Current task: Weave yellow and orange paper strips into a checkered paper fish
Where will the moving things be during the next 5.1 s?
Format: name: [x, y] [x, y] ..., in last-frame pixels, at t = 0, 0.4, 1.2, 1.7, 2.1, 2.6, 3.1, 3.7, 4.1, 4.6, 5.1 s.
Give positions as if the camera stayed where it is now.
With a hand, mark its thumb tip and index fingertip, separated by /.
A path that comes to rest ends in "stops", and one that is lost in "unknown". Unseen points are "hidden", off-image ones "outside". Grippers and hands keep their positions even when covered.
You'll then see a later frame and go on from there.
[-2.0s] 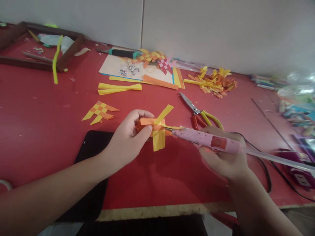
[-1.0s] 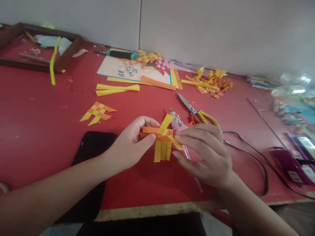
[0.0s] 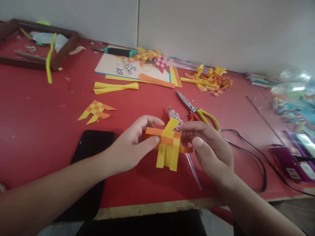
yellow and orange paper strip weave: [168, 141] [170, 146] [170, 147] [169, 148] [168, 153] [167, 150] [168, 150] [167, 149] [166, 146] [165, 141] [166, 142]
left hand: [161, 135]/[162, 128] [162, 141]/[165, 133] [162, 141]/[166, 133] [163, 143]/[165, 134] [165, 147]/[167, 136] [166, 143]/[167, 134] [170, 147]/[166, 136] [171, 146]/[167, 134] [170, 145]/[165, 131] [168, 138]/[162, 121] [167, 140]/[163, 119]
right hand: [192, 138]/[182, 130] [175, 145]/[180, 156] [174, 145]/[182, 156] [176, 149]/[180, 139] [175, 153]/[171, 154] [184, 163]/[169, 154] [178, 152]/[178, 131] [173, 151]/[174, 132] [176, 149]/[175, 130] [178, 146]/[179, 128] [177, 146]/[180, 132]

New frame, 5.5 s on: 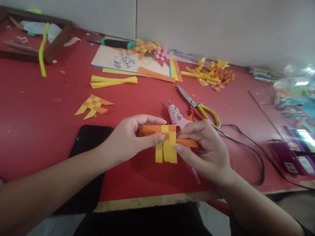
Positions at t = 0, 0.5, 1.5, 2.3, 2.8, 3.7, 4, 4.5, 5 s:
yellow and orange paper strip weave: [165, 138] [164, 138] [162, 132] [163, 130] [164, 135] [166, 134] [166, 138] [169, 153] [168, 146]
left hand: [169, 137]/[165, 125] [166, 131]/[165, 124] [162, 127]/[160, 121] [165, 133]/[158, 119] [166, 141]/[161, 131] [169, 136]/[167, 136] [169, 142]/[163, 135] [165, 152]/[169, 139] [167, 138]/[168, 140]
right hand: [176, 143]/[182, 136] [174, 143]/[178, 135] [178, 140]/[183, 130] [170, 147]/[189, 106] [179, 133]/[192, 108] [174, 146]/[168, 149] [178, 152]/[172, 153] [175, 142]/[191, 110] [179, 144]/[173, 147]

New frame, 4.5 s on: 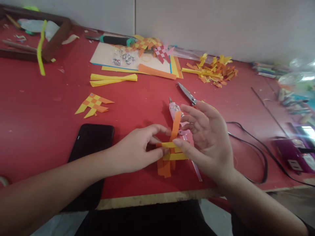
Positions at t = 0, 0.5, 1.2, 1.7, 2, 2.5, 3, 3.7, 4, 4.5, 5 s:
yellow and orange paper strip weave: [170, 151] [169, 144] [168, 144] [169, 138] [169, 135] [171, 134] [170, 134] [168, 136] [169, 136] [170, 136] [172, 142]
left hand: [166, 150]/[169, 137] [168, 136]/[169, 138] [171, 135]/[165, 140] [169, 132]/[165, 134] [168, 131]/[165, 134] [169, 133]/[160, 137] [166, 129]/[161, 137] [170, 135]/[164, 142] [171, 135]/[165, 143] [170, 138]/[162, 148] [171, 144]/[165, 146]
right hand: [176, 140]/[193, 107] [180, 142]/[174, 145] [188, 146]/[184, 137] [173, 143]/[183, 128] [176, 140]/[184, 123] [179, 132]/[186, 122] [178, 135]/[189, 117] [172, 141]/[172, 142] [173, 140]/[171, 142] [172, 138]/[175, 138] [179, 140]/[192, 115]

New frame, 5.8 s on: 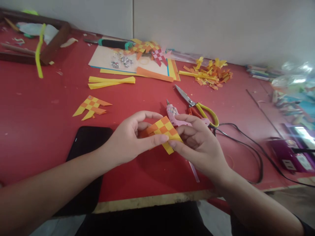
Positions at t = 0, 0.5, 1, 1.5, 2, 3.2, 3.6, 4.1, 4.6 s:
yellow and orange paper strip weave: [164, 133] [163, 134] [161, 136] [159, 137] [160, 137] [164, 131] [165, 134] stops
left hand: [169, 134]/[161, 119] [169, 136]/[160, 121] [168, 139]/[163, 124] [168, 138]/[163, 126] [164, 129]/[161, 122] [169, 141]/[162, 117] [169, 140]/[165, 122] [166, 135]/[160, 121] [166, 137]/[162, 117]
right hand: [170, 141]/[173, 120] [168, 143]/[172, 119] [167, 143]/[172, 121] [167, 144]/[171, 121] [171, 142]/[173, 129] [169, 143]/[172, 117] [168, 144]/[170, 120] [171, 136]/[171, 121] [169, 137]/[171, 123]

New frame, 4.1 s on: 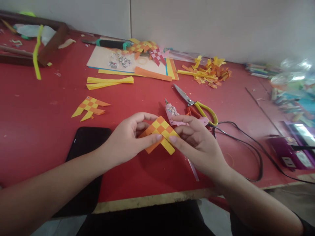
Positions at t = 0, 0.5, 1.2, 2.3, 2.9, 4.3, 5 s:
yellow and orange paper strip weave: [160, 134] [161, 134] [162, 136] [151, 122] [148, 122] [147, 122] [160, 137]
pink hot glue gun: [176, 118] [176, 118] [176, 118] [216, 121] [195, 133] [195, 134] [176, 125]
left hand: [165, 134]/[159, 121] [164, 137]/[160, 117] [166, 140]/[167, 126] [147, 118]/[145, 122] [149, 119]/[145, 125] [148, 119]/[145, 123] [159, 133]/[160, 130]
right hand: [170, 135]/[170, 121] [168, 137]/[170, 123] [169, 139]/[170, 122] [197, 129]/[190, 123] [194, 140]/[194, 143] [195, 140]/[191, 139] [190, 130]/[180, 122]

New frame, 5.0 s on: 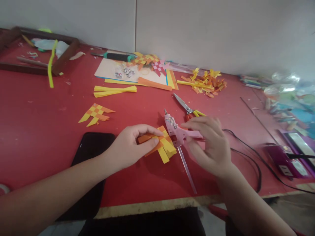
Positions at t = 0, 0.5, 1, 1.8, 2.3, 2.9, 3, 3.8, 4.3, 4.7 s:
yellow and orange paper strip weave: [161, 143] [163, 145] [162, 142] [161, 143] [164, 146] [166, 153] [168, 151] [167, 150] [167, 147] [165, 138]
left hand: [160, 139]/[161, 136] [165, 146]/[165, 139] [164, 144]/[164, 133] [164, 145]/[163, 132] [168, 148]/[166, 132] [170, 150]/[167, 148] [169, 146]/[162, 145] [168, 152]/[164, 141] [171, 154]/[166, 145] [164, 143]/[162, 136]
right hand: [189, 137]/[180, 129] [174, 148]/[169, 152] [176, 148]/[169, 151] [178, 168]/[175, 146] [167, 149]/[171, 153] [170, 155]/[175, 160] [170, 157]/[176, 159] [169, 144]/[174, 154] [172, 144]/[178, 141] [174, 143]/[176, 145]

